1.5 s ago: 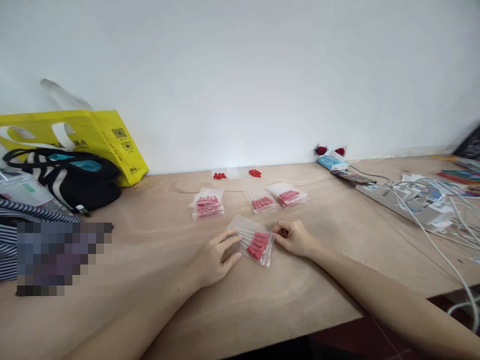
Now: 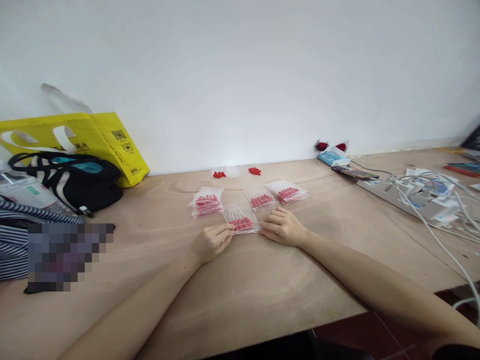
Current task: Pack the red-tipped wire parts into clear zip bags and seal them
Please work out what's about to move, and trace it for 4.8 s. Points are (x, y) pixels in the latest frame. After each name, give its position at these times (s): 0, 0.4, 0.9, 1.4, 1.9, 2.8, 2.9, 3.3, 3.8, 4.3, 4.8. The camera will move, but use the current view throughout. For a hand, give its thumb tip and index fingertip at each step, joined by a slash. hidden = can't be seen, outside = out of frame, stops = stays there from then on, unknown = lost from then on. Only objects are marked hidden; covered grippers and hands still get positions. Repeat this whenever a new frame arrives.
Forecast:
left hand: (232, 234)/(236, 236) (230, 235)/(234, 236) (230, 232)/(231, 236) (233, 233)/(239, 232) (241, 238)/(252, 230) (230, 230)/(232, 230) (228, 229)/(231, 229) (227, 227)/(230, 228) (228, 227)/(229, 229) (229, 227)/(234, 229) (231, 228)/(234, 230)
right hand: (261, 231)/(259, 228) (261, 229)/(261, 231) (259, 228)/(258, 229) (255, 224)/(254, 226) (251, 225)/(251, 228) (256, 226)/(256, 228) (257, 225)/(258, 228) (255, 227)/(255, 229) (258, 223)/(258, 226) (256, 223)/(256, 227) (246, 226)/(246, 227)

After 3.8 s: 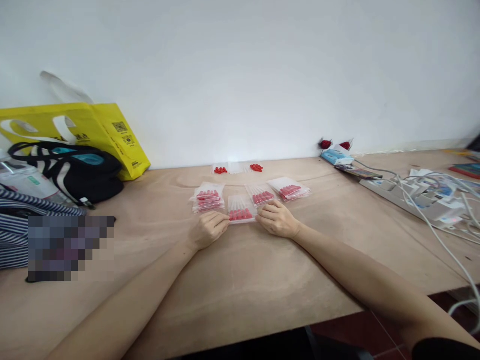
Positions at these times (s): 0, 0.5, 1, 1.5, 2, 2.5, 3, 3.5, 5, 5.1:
left hand: (229, 222)/(230, 225) (230, 223)/(235, 224) (232, 223)/(235, 225) (232, 223)/(236, 224) (231, 224)/(233, 227) (234, 232)/(236, 234) (241, 228)/(244, 229) (237, 224)/(244, 226) (242, 230)/(244, 232) (242, 229)/(245, 231)
right hand: (259, 219)/(260, 223) (257, 219)/(258, 223) (248, 222)/(247, 222) (238, 221)/(241, 224) (257, 216)/(260, 220) (263, 226)/(266, 227) (249, 227)/(244, 224) (246, 223)/(244, 224) stops

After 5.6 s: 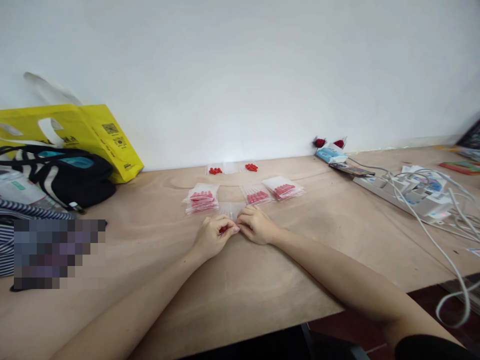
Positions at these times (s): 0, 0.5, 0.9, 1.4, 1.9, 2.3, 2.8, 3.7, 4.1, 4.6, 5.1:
clear zip bag of red-tipped parts: (229, 214) (230, 215) (229, 215) (229, 214) (229, 220) (231, 217) (231, 206) (226, 194) stops
clear zip bag of red-tipped parts: (256, 194) (256, 194) (256, 194) (256, 194) (256, 194) (256, 194) (256, 194) (256, 194) (259, 195) (244, 222) (241, 218)
left hand: (237, 227)/(234, 234) (236, 232)/(232, 233) (239, 229)/(238, 229) (239, 228)/(240, 228) (227, 235)/(231, 225) (228, 231)/(233, 227) (241, 234)/(240, 219) (226, 212)/(226, 200) (255, 204)/(255, 205) (234, 239)/(237, 239) (230, 234)/(231, 237)
right hand: (237, 226)/(237, 228) (237, 227)/(238, 227) (239, 226)/(239, 228) (238, 227)/(238, 228) (242, 236)/(241, 229) (242, 233)/(240, 236) (266, 221)/(272, 223) (263, 223)/(269, 226) (273, 212)/(269, 207) (257, 233)/(259, 235) (259, 227)/(264, 230)

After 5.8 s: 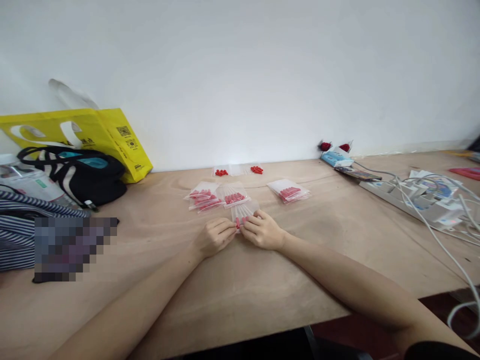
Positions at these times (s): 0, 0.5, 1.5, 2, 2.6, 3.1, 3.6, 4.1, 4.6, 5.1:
clear zip bag of red-tipped parts: (243, 215) (243, 214) (250, 216) (266, 196) (252, 193) stops
clear zip bag of red-tipped parts: (201, 192) (201, 192) (201, 192) (201, 192) (201, 191) (202, 191) (238, 229) stops
left hand: (236, 230)/(239, 232) (236, 229)/(241, 230) (240, 235)/(245, 231) (240, 203)/(244, 198) (188, 201)/(200, 191) (190, 196)/(193, 194) (226, 242)/(230, 243) (229, 242)/(229, 245) (228, 242)/(232, 243) (229, 248)/(235, 247)
right hand: (242, 231)/(246, 234) (243, 229)/(246, 232) (256, 229)/(256, 229) (273, 207)/(273, 209) (259, 211)/(258, 206) (265, 219)/(262, 218) (260, 247)/(255, 231) (257, 250)/(255, 239) (259, 244)/(253, 238) (263, 237)/(265, 242)

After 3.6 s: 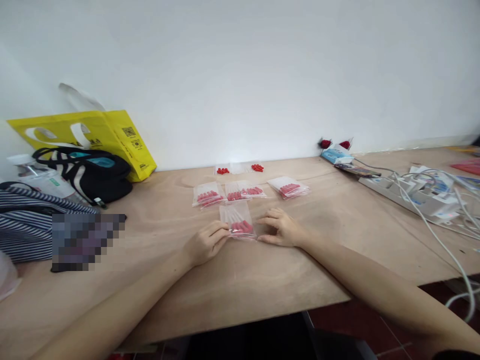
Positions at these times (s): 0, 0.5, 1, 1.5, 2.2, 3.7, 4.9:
clear zip bag of red-tipped parts: (238, 221) (243, 221) (241, 221) (240, 222) (241, 220) (236, 221) (231, 191)
left hand: (227, 235)/(231, 236) (230, 235)/(231, 239) (230, 235)/(233, 237) (230, 240)/(236, 240) (230, 237)/(235, 238) (222, 213)/(220, 209) unknown
right hand: (260, 240)/(255, 225) (257, 243)/(255, 233) (259, 237)/(254, 232) (263, 231)/(265, 236) (255, 232)/(254, 232) (255, 233)/(253, 237) (258, 233)/(254, 228)

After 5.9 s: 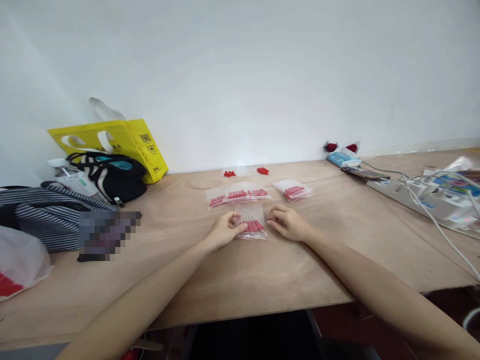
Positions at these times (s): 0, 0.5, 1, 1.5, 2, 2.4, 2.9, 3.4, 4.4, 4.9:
clear zip bag of red-tipped parts: (251, 223) (250, 220) (248, 218) (246, 217) (251, 219) (250, 218) (250, 219) (247, 216) (246, 221) (215, 210)
left hand: (247, 226)/(241, 219) (237, 242)/(239, 238) (240, 237)/(238, 238) (242, 238)/(239, 238) (238, 239)/(238, 233) (238, 234)/(242, 234) (236, 233)/(239, 234) (238, 233)/(241, 233) (228, 214)/(232, 209) (216, 210)/(211, 196)
right hand: (268, 224)/(269, 224) (264, 240)/(262, 232) (251, 232)/(250, 231) (246, 230)/(246, 230) (264, 237)/(260, 227) (265, 233)/(264, 232) (267, 227)/(274, 233) (246, 231)/(247, 233) (265, 229)/(265, 233) (258, 235)/(253, 229)

